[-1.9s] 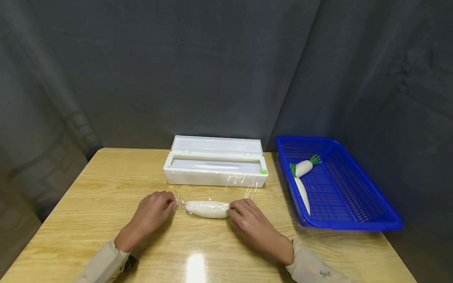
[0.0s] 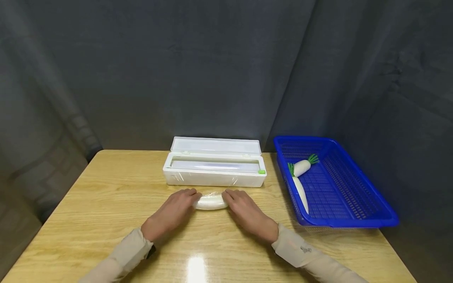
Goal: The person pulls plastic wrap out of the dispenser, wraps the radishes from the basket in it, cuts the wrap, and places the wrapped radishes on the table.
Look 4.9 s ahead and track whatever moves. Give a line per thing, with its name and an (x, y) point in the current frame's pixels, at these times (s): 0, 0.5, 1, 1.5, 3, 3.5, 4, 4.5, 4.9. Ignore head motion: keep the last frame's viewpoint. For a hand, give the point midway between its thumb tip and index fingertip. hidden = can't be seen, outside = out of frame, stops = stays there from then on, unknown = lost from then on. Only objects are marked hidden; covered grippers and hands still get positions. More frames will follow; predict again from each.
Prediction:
long white radish with green leaves: (212, 202) (212, 202) (212, 199) (211, 195) (216, 197) (217, 198) (221, 200) stops
sheet of clear plastic wrap: (212, 196) (212, 196) (212, 194) (211, 192) (214, 192) (216, 193) (187, 193) stops
left hand: (197, 204) (200, 203) (194, 198) (196, 196) (202, 198) (208, 198) (232, 183) (250, 177) (256, 175)
right hand: (227, 203) (226, 206) (225, 202) (232, 198) (251, 176) (257, 174) stops

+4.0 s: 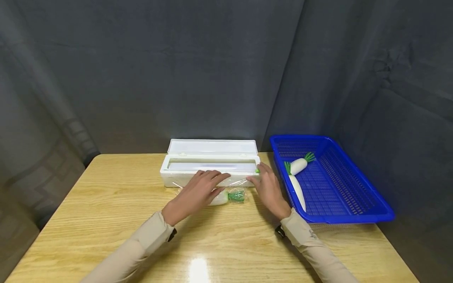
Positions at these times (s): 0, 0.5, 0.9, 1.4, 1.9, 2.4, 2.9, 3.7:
small green slide cutter: (257, 171) (257, 171) (257, 171) (258, 171) (259, 171) (256, 170) (254, 170) (240, 171)
left hand: (228, 183) (246, 176) (253, 174) (258, 171) (261, 171) (252, 175) (254, 174) (236, 174)

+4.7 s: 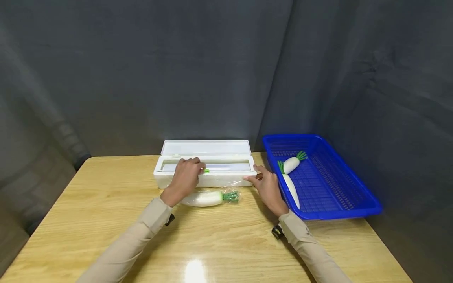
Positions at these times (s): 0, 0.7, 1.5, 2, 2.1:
small green slide cutter: (206, 171) (188, 170) (182, 170) hidden hidden
left hand: (205, 172) (186, 171) (180, 172) stops

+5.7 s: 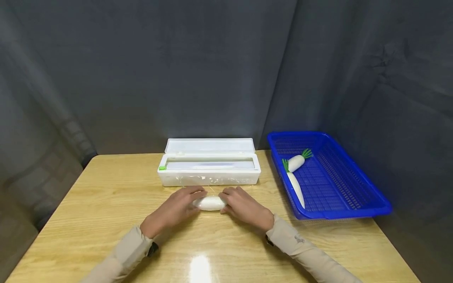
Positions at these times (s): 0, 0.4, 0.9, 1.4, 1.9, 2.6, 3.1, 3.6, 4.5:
long white radish with green leaves: (211, 204) (214, 205) (213, 201) (212, 199) (213, 206) (213, 200) (214, 198) (214, 194) (212, 195)
left hand: (205, 204) (207, 210) (207, 203) (207, 203) (206, 212) (207, 204) (206, 200) (208, 195) (203, 196)
right hand: (224, 210) (225, 213) (223, 206) (224, 202) (222, 211) (223, 205) (232, 202) (233, 201) (238, 197)

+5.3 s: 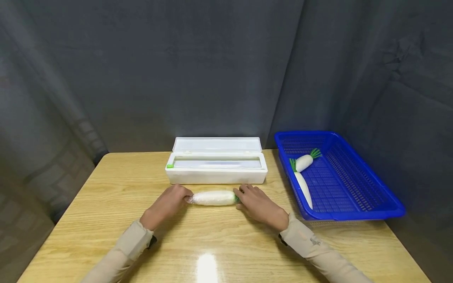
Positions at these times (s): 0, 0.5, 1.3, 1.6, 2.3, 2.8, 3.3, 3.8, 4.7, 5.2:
long white radish with green leaves: (217, 198) (218, 200) (219, 202) (219, 204) (220, 204) (221, 204) (221, 207) (220, 207) (218, 194) (215, 192)
sheet of clear plastic wrap: (217, 198) (218, 200) (219, 202) (219, 204) (220, 204) (221, 204) (221, 207) (220, 207) (218, 194) (215, 192)
left hand: (188, 204) (192, 211) (199, 208) (198, 212) (211, 210) (212, 208) (213, 209) (213, 208) (191, 189) (208, 191)
right hand: (239, 201) (240, 203) (247, 203) (252, 209) (253, 208) (254, 203) (256, 208) (240, 212) (238, 209) (233, 209)

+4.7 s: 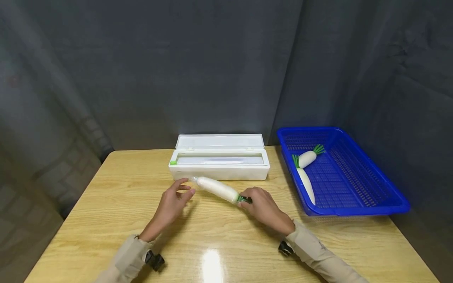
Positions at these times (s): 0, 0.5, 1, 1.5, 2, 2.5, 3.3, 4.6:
long white radish with green leaves: (220, 190) (218, 188) (217, 189) (217, 190) (215, 191) (209, 190) (176, 176) (161, 181)
sheet of clear plastic wrap: (220, 190) (218, 188) (217, 189) (217, 190) (215, 191) (209, 190) (176, 176) (161, 181)
left hand: (194, 186) (210, 187) (212, 186) (212, 186) (211, 185) (205, 183) (171, 167) (163, 169)
right hand: (240, 205) (235, 206) (233, 208) (232, 208) (240, 192) (257, 173) (260, 170) (260, 171)

